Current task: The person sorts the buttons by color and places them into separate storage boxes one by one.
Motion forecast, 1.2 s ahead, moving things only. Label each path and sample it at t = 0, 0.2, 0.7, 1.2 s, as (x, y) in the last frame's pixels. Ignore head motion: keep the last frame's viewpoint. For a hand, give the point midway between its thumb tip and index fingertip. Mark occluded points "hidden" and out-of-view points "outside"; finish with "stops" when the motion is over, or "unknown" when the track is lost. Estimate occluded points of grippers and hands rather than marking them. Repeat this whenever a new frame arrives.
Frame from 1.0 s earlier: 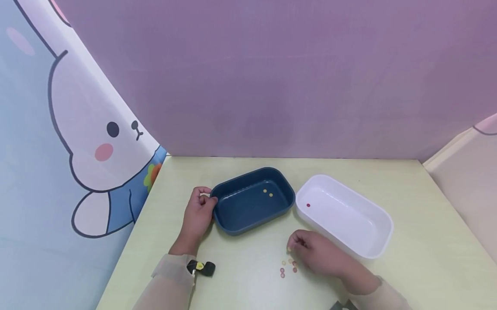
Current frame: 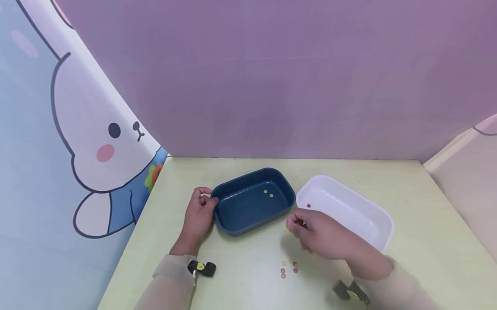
yellow button: (288, 230) (288, 223) (287, 208) (282, 190)
right hand: (290, 231) (289, 223) (289, 206) (284, 189)

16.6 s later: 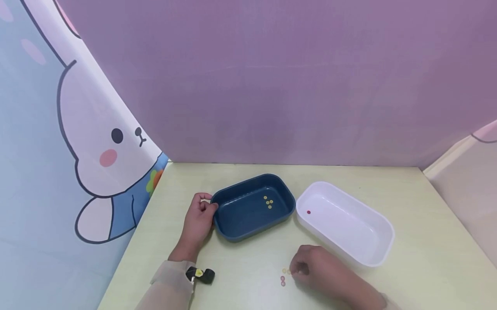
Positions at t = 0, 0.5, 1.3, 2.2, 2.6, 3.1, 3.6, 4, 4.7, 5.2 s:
red button: hidden hidden (299, 254) (313, 224) (317, 212) (319, 205) (313, 203) (305, 215) stops
right hand: (294, 275) (292, 267) (298, 252) (314, 222) (322, 213) (320, 205) (314, 202) (312, 203) (317, 209) (312, 233)

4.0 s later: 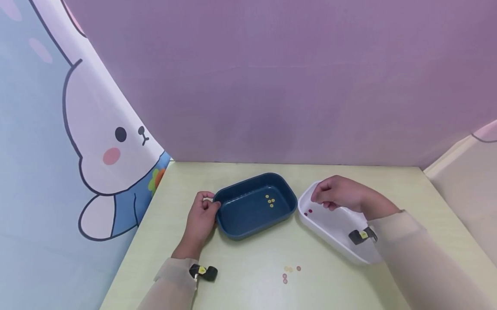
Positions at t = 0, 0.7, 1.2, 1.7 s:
right hand: (314, 202) (319, 207) (314, 232) (300, 260)

